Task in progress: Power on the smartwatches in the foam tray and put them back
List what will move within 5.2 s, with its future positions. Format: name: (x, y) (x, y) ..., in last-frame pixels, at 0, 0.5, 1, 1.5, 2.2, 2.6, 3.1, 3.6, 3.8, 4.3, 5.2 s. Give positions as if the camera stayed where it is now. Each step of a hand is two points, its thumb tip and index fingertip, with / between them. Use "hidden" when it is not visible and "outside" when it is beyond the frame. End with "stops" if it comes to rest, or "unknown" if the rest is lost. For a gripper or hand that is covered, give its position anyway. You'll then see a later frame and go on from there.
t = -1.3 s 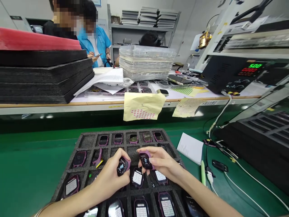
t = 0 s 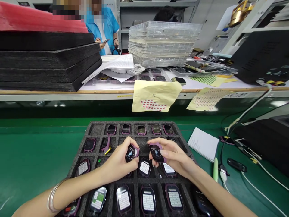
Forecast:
purple smartwatch: (157, 153) (153, 149) (153, 147) (154, 150) (153, 150) (150, 150) (151, 151) (150, 150) (151, 151) (152, 152) (154, 151)
left hand: (135, 158)/(137, 151) (141, 161)/(140, 140) (138, 163)/(139, 143) (137, 160)/(139, 140) (134, 153)/(134, 144) (134, 153)/(134, 144) (133, 158)/(135, 150) (133, 157)/(135, 149) (133, 157)/(135, 149) (132, 158)/(135, 151) (132, 154)/(134, 146)
right hand: (159, 151)/(148, 143) (156, 145)/(144, 137) (150, 154)/(147, 132) (150, 157)/(147, 137) (156, 149)/(145, 136) (154, 147)/(145, 136) (154, 152)/(147, 143) (154, 150)/(146, 140) (155, 150)/(146, 141) stops

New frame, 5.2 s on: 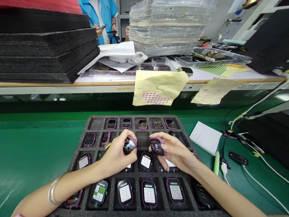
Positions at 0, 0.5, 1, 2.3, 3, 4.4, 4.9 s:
purple smartwatch: (130, 145) (134, 139) (135, 141) (130, 145) (129, 145) (129, 144) (135, 142)
left hand: (133, 149)/(136, 142) (137, 148)/(138, 132) (136, 149)/(139, 135) (134, 150)/(135, 143) (134, 150)/(135, 143) (133, 148)/(135, 142) (135, 146)/(140, 133)
right hand: (160, 145)/(151, 137) (157, 143)/(147, 133) (156, 145)/(149, 133) (158, 147)/(150, 138) (159, 147)/(150, 138) (162, 145)/(152, 136) (156, 144)/(149, 129)

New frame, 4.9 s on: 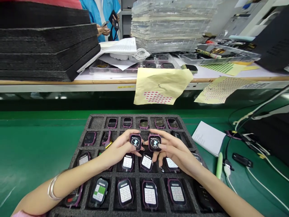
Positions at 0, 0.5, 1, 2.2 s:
left hand: (136, 146)/(140, 133) (137, 148)/(142, 134) (139, 147)/(142, 135) (143, 152)/(141, 132)
right hand: (158, 144)/(150, 129) (158, 147)/(152, 132) (159, 142)/(152, 136) (154, 148)/(152, 129)

